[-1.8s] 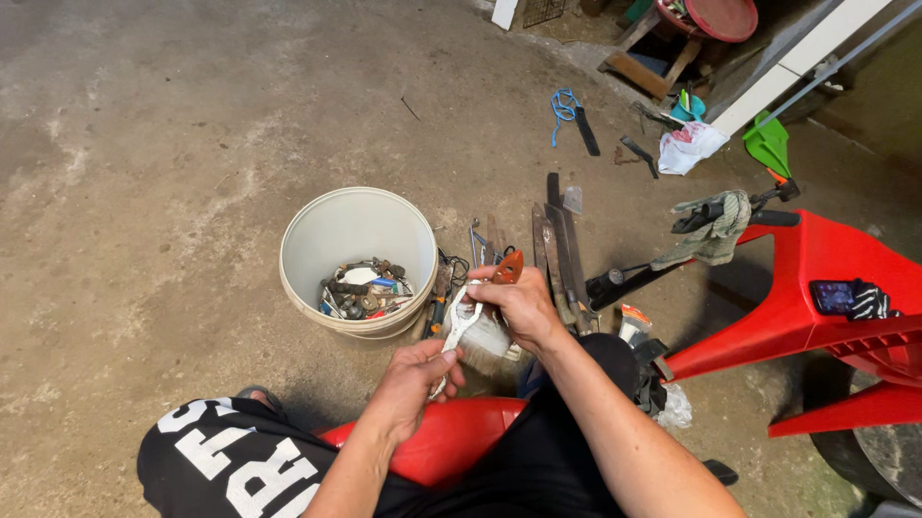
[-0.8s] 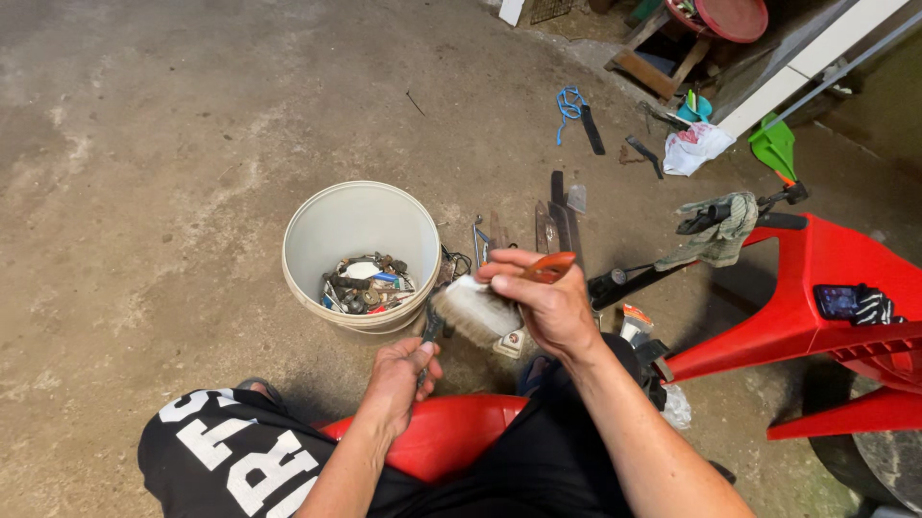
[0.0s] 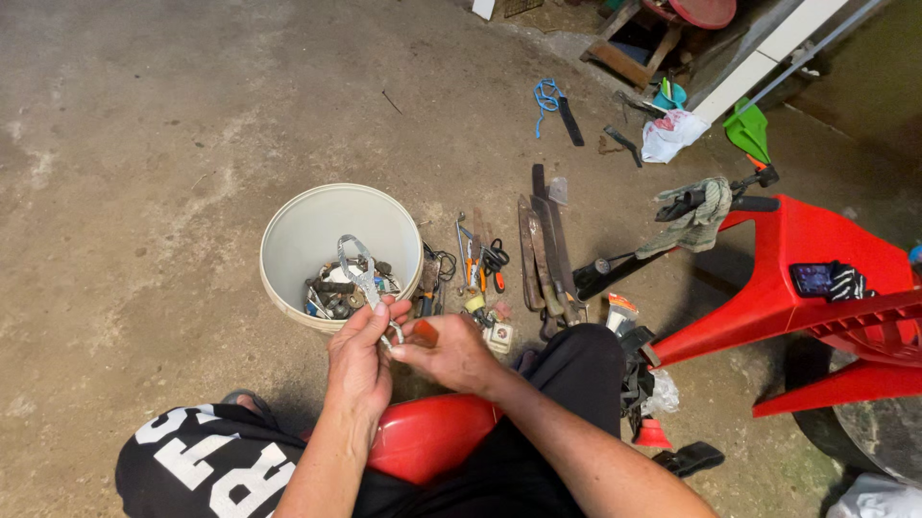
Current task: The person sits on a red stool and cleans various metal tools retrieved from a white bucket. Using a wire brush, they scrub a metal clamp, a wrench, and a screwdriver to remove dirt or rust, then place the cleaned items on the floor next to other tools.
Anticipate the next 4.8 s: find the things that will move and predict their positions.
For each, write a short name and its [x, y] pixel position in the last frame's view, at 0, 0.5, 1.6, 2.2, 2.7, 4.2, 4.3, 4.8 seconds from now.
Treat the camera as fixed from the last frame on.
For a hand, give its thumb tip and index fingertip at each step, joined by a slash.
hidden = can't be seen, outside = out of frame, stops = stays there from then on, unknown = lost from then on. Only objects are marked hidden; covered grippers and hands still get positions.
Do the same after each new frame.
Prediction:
paintbrush with red-brown handle: [416, 342] [452, 344] [483, 320] [504, 275] [527, 232] [542, 239] [526, 246] [541, 253]
dark metal scissor-like clamp: [367, 285] [376, 308] [437, 325] [422, 318] [422, 297] [435, 271] stops
left hand: [380, 309]/[392, 301] [328, 283]/[340, 280] [418, 339]/[427, 333] [414, 327]/[418, 320] [407, 313]/[415, 304] [428, 281]/[432, 271] stops
right hand: [400, 351]/[409, 347] [424, 337]/[426, 335] [460, 307]/[455, 294] [501, 277]/[500, 265] [525, 228]/[527, 219] [572, 219]/[565, 210] [560, 222]/[548, 213] [567, 232]/[560, 225]

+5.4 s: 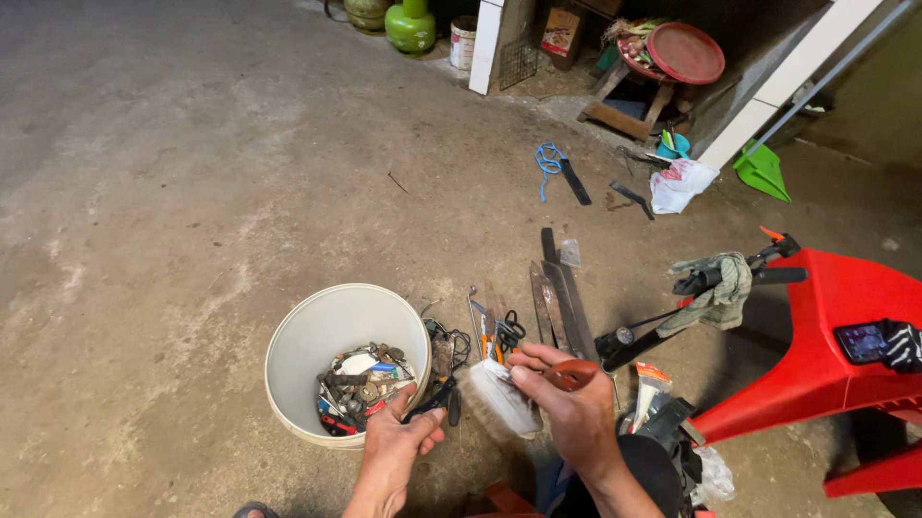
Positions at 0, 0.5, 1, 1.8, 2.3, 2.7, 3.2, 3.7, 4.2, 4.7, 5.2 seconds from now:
paintbrush with red-brown handle: [521, 390] [524, 384] [529, 388] [493, 431] [528, 411] [545, 414] [545, 419] [548, 418] stops
dark metal scissor-like clamp: [431, 401] [428, 408] [430, 409] [447, 403] [483, 390] [507, 389] [507, 392] [512, 392] [517, 389] [520, 385] [521, 383]
left hand: [441, 414]/[415, 385] [435, 419]/[437, 419] [432, 423]/[434, 423] [441, 428]/[439, 411] [424, 424]/[388, 381] [427, 435]/[382, 399] [439, 476]/[418, 395] [432, 490]/[425, 428] [426, 463]/[390, 384] [419, 433]/[403, 366] [432, 388]/[417, 327]
right hand: [523, 374]/[524, 350] [526, 367]/[529, 343] [532, 365]/[538, 341] [491, 380]/[485, 362] [527, 366]/[526, 355] [546, 370]/[547, 359] [544, 374]/[545, 362] [545, 375]/[546, 363] [551, 373]/[553, 363] [552, 370]/[554, 362] [546, 378]/[548, 371]

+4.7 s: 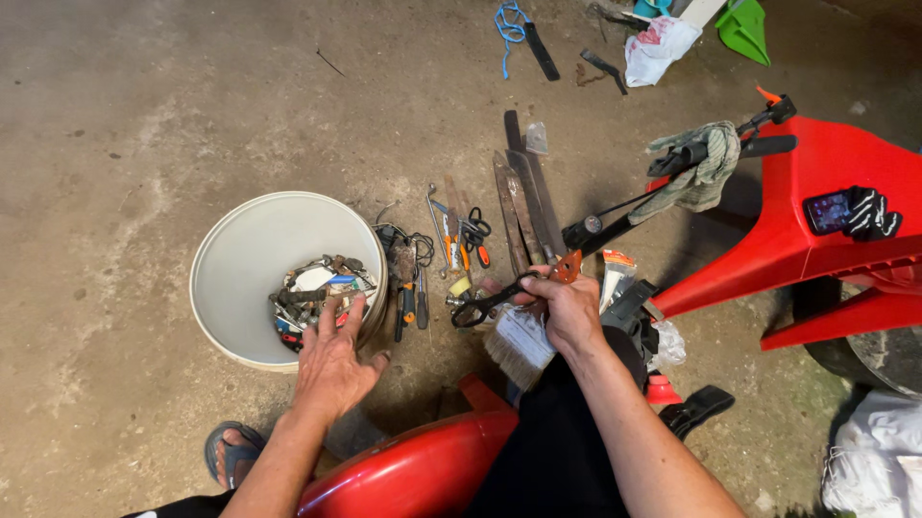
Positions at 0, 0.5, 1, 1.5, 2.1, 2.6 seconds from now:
paintbrush with red-brown handle: [532, 325] [526, 323] [515, 279] [502, 234] [493, 215] [430, 258]
dark metal scissor-like clamp: [493, 301] [494, 297] [488, 252] [481, 212] [476, 199] [448, 195]
left hand: [385, 360]/[360, 291] [398, 309]/[374, 244] [396, 290]/[376, 235] [395, 286]/[378, 236] [395, 291]/[375, 240] [395, 279]/[375, 231]
right hand: [527, 281]/[529, 271] [520, 288]/[522, 280] [502, 247]/[504, 248] [494, 233]/[496, 240] [484, 219]/[487, 207] [408, 235]/[414, 240]

